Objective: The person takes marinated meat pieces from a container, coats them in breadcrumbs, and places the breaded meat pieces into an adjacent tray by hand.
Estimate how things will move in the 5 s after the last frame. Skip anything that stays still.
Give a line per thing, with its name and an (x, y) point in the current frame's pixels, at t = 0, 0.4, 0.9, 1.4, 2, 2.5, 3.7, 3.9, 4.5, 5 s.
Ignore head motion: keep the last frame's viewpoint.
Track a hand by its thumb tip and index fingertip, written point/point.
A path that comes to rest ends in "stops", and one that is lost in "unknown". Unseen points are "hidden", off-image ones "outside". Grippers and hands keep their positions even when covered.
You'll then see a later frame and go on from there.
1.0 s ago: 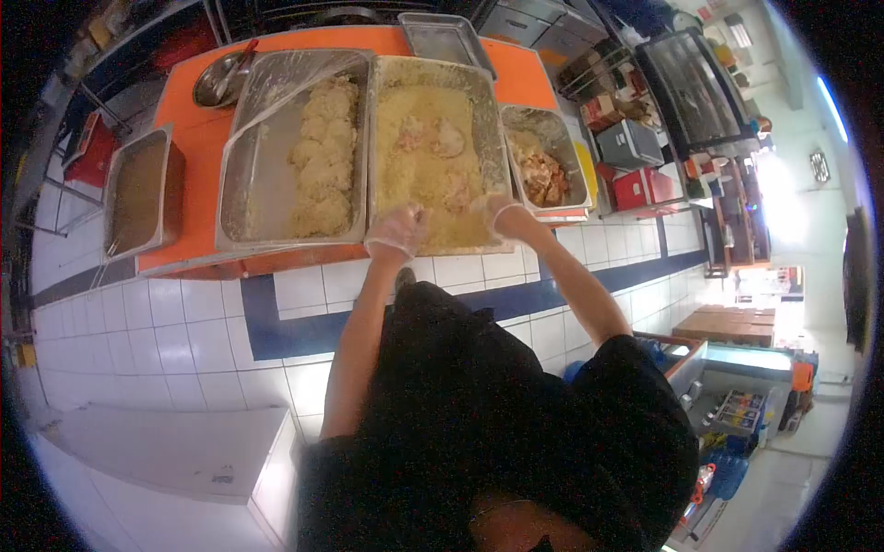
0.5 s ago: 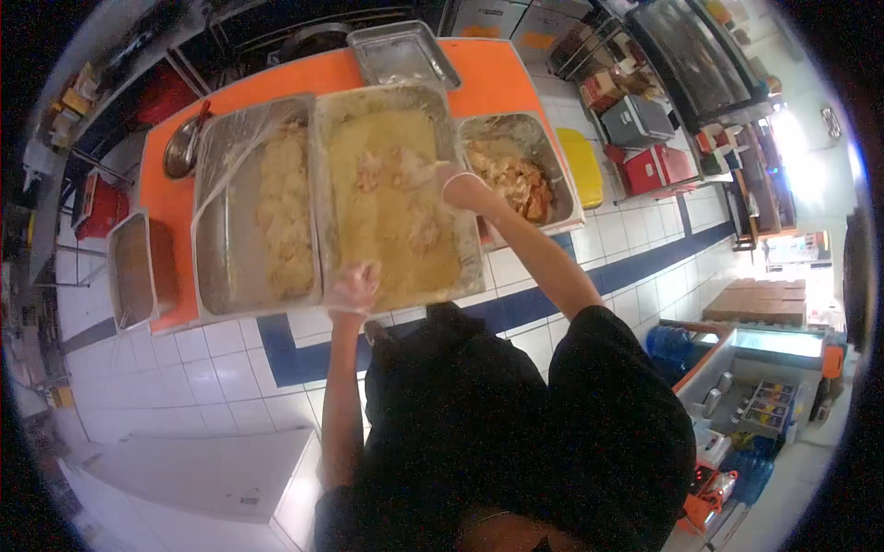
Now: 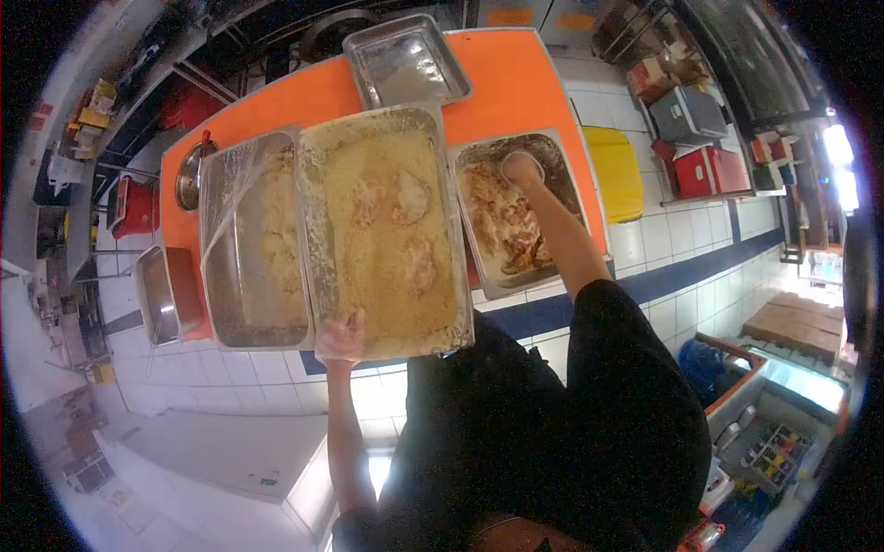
marinated meat piece: hidden hidden hidden hidden (507, 181) (541, 156) (523, 165) (517, 165) (503, 172) (459, 170)
right hand: (512, 171)/(519, 179) (502, 169)/(507, 173) (510, 176)/(513, 176) (480, 184)/(483, 181) (519, 190)/(520, 184) (572, 156)/(575, 152) (543, 166)/(544, 161) (537, 161)/(539, 156) (508, 170)/(505, 172) (473, 154)/(460, 160)

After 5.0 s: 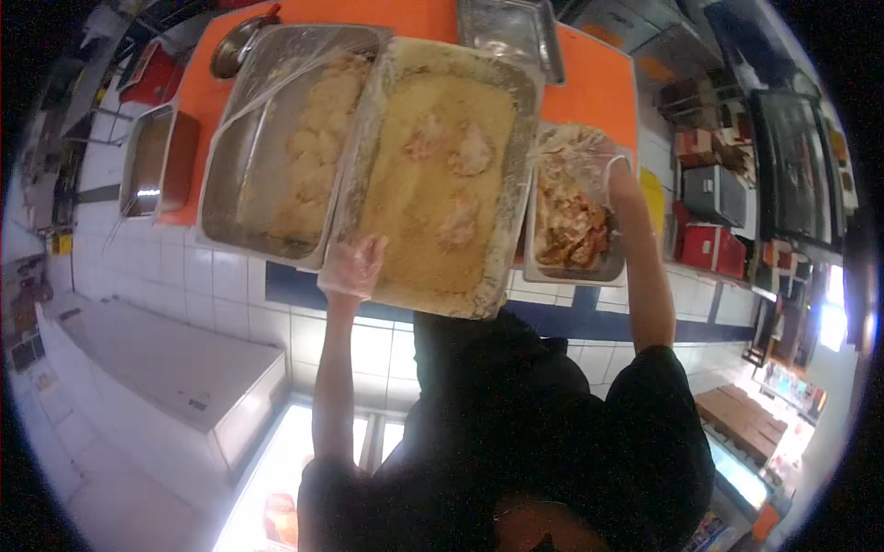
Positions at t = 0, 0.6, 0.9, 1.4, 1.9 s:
marinated meat piece: (570, 144) (401, 210) stops
left hand: (378, 246)/(369, 243) (371, 245)/(363, 237) (375, 246)/(366, 241) (383, 249)/(370, 243) (431, 276)/(432, 260)
right hand: (592, 136)/(571, 135) (426, 263)/(418, 250) (436, 252)/(436, 239) (434, 192)/(436, 192) (444, 253)/(444, 226)

